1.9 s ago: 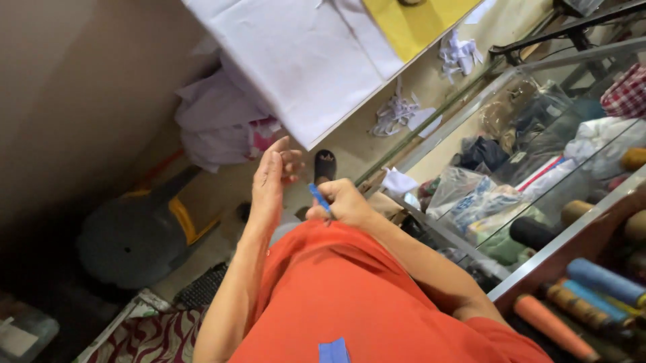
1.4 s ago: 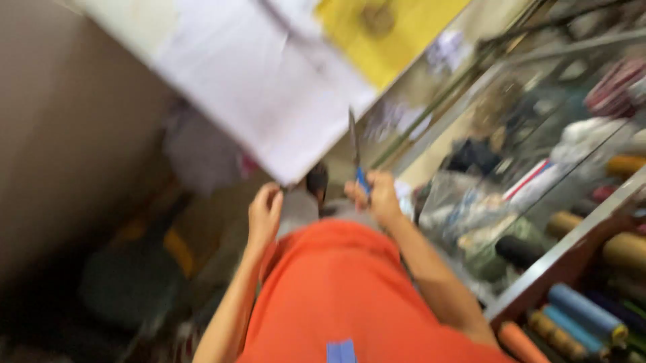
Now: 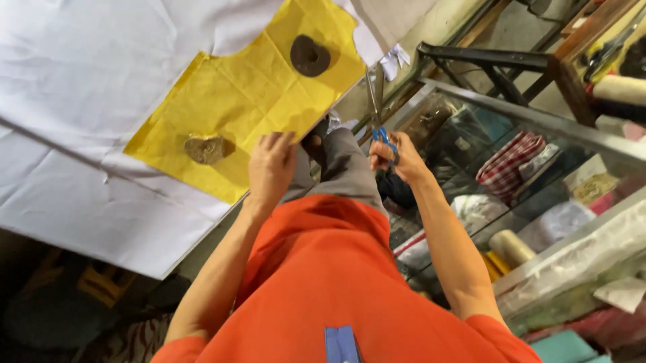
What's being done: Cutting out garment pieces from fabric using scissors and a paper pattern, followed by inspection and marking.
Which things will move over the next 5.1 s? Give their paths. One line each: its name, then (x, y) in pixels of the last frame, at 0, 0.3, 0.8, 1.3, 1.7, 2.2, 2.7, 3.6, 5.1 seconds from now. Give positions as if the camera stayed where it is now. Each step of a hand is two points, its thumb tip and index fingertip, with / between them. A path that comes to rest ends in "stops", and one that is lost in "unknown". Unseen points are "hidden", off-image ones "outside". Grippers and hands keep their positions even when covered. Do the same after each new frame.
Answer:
blue-handled scissors: (378, 123) (392, 117) (402, 105) (390, 94) (374, 78) (372, 76) (367, 74) (359, 72) (344, 64)
left hand: (294, 147)/(295, 135) (348, 100)/(345, 77) (352, 79)/(348, 76) (352, 78)/(348, 76) (333, 32)/(338, 17) (327, 22)/(335, 16) (329, 18)/(337, 11) (326, 21)/(339, 11) (327, 16)/(344, 5)
right hand: (368, 144)/(374, 152) (384, 141)/(391, 143) (405, 136)/(411, 135) (391, 126)/(398, 121) (374, 111)/(403, 100) (370, 107)/(399, 106) (361, 105)/(390, 102) (350, 104)/(371, 109) (323, 91)/(334, 106)

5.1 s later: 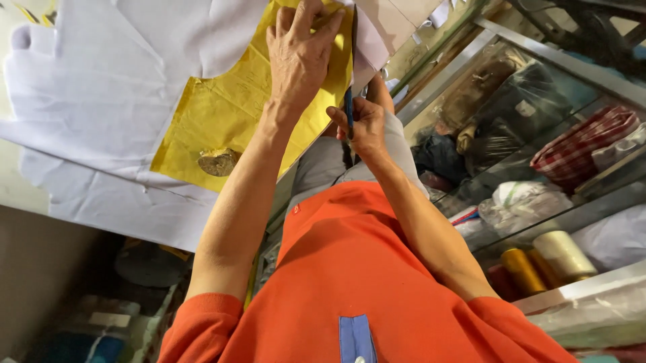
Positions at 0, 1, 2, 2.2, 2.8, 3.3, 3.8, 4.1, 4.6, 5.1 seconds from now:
blue-handled scissors: (351, 73) (333, 75) (332, 68) (344, 72) (406, 84) (403, 47) (396, 36) stops
left hand: (323, 29)/(342, 13) (326, 34)/(340, 9) (313, 31)/(345, 13) (330, 27)/(345, 20) (339, 29)/outside (328, 29)/(302, 2) (326, 25)/outside (327, 21)/outside (327, 22)/outside (342, 20)/outside
right hand: (328, 109)/(343, 122) (302, 101)/(311, 120) (298, 94)/(303, 109) (312, 100)/(321, 116) (394, 124)/(416, 125) (406, 91)/(440, 78) (401, 83)/(432, 65) (400, 85)/(426, 70) (403, 81)/(430, 72) (405, 84)/(430, 70)

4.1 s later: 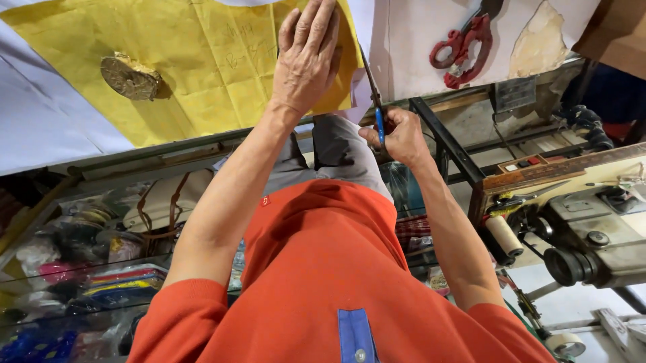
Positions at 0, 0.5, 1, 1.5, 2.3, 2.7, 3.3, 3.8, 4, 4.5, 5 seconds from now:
blue-handled scissors: (376, 98) (378, 97) (377, 99) (378, 98) (380, 98) (376, 89) (373, 77) (373, 71) (368, 64) (365, 58) (369, 54)
right hand: (360, 132)/(380, 134) (364, 131)/(383, 138) (362, 133)/(381, 136) (361, 131)/(391, 134) (364, 131)/(387, 139) (358, 125)/(386, 128) (357, 115)/(382, 117) (357, 109)/(381, 115) (350, 102)/(371, 106) (348, 98)/(367, 103) (356, 98)/(376, 104)

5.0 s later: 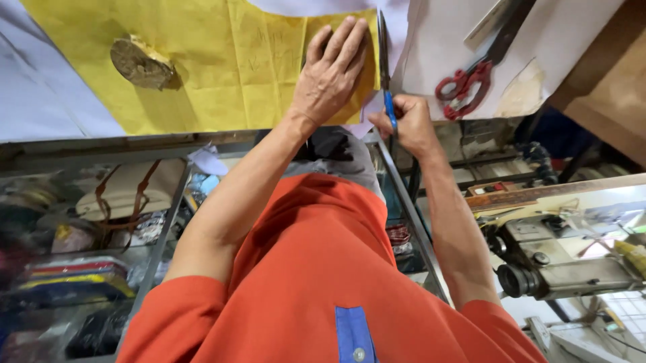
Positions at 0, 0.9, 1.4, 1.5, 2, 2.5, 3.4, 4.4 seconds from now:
blue-handled scissors: (386, 78) (438, 6) outside (439, 0) (429, 2) (417, 1) (377, 8) (358, 20)
left hand: (356, 58)/(369, 34) (355, 60)/(369, 36) (358, 58)/(368, 34) (359, 56)/(368, 36) (310, 30)/(269, 12) (317, 26)/(270, 1) (309, 26)/outside (303, 27)/outside
right hand: (367, 116)/(385, 124) (466, 49)/(513, 0) (481, 36)/(494, 18) (470, 41)/(504, 5) (459, 44)/(489, 11) (443, 43)/(454, 26) (394, 52)/(432, 14) (368, 64)/(403, 42)

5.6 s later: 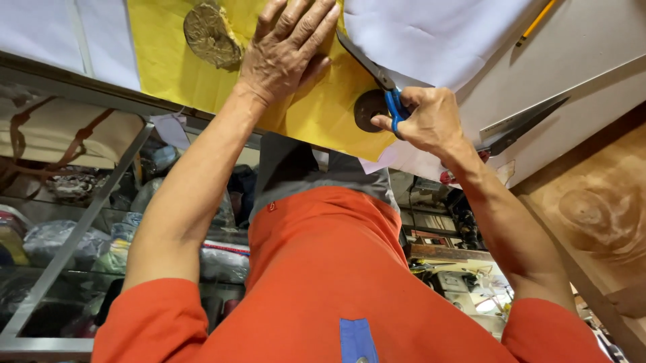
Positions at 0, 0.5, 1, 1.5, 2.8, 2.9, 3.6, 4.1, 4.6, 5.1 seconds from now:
blue-handled scissors: (384, 80) (375, 81) (366, 84) (347, 84) (331, 79) (328, 76) (325, 75) (346, 72) (382, 39) (389, 24)
left hand: (333, 54)/(338, 10) (329, 52)/(332, 3) (327, 52)/(329, 2) (325, 50)/(327, 2) (319, 43)/(324, 2) (318, 43)/(323, 1) (317, 44)/(322, 3) (319, 46)/(316, 0) (315, 43)/(316, 1) (311, 36)/(309, 6)
right hand: (372, 120)/(411, 120) (358, 122)/(402, 125) (346, 122)/(384, 131) (321, 117)/(362, 134) (298, 105)/(334, 129) (296, 104)/(323, 128) (295, 104)/(316, 126) (331, 115)/(345, 122) (378, 89)/(411, 89) (393, 79)/(435, 60)

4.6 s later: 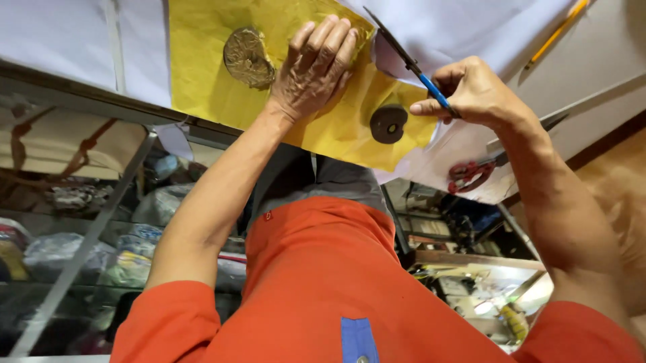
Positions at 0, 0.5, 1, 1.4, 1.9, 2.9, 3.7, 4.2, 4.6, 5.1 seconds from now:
blue-handled scissors: (414, 67) (419, 53) (409, 41) (398, 31) (383, 18) outside outside outside outside outside
left hand: (350, 68)/(355, 32) (349, 62)/(350, 37) (348, 65)/(356, 38) (347, 63)/(353, 39) (345, 64)/(347, 40) (328, 60)/(341, 40) (327, 60)/(337, 34) (331, 62)/(336, 34) (309, 55)/(319, 34) (322, 61)/(330, 44)
right hand: (409, 111)/(440, 111) (422, 102)/(462, 86) (420, 89)/(442, 80) (406, 83)/(430, 76) (388, 75)/(408, 65) (357, 49)/(380, 33) (310, 17)/(334, 2) (290, 1)/outside outside outside

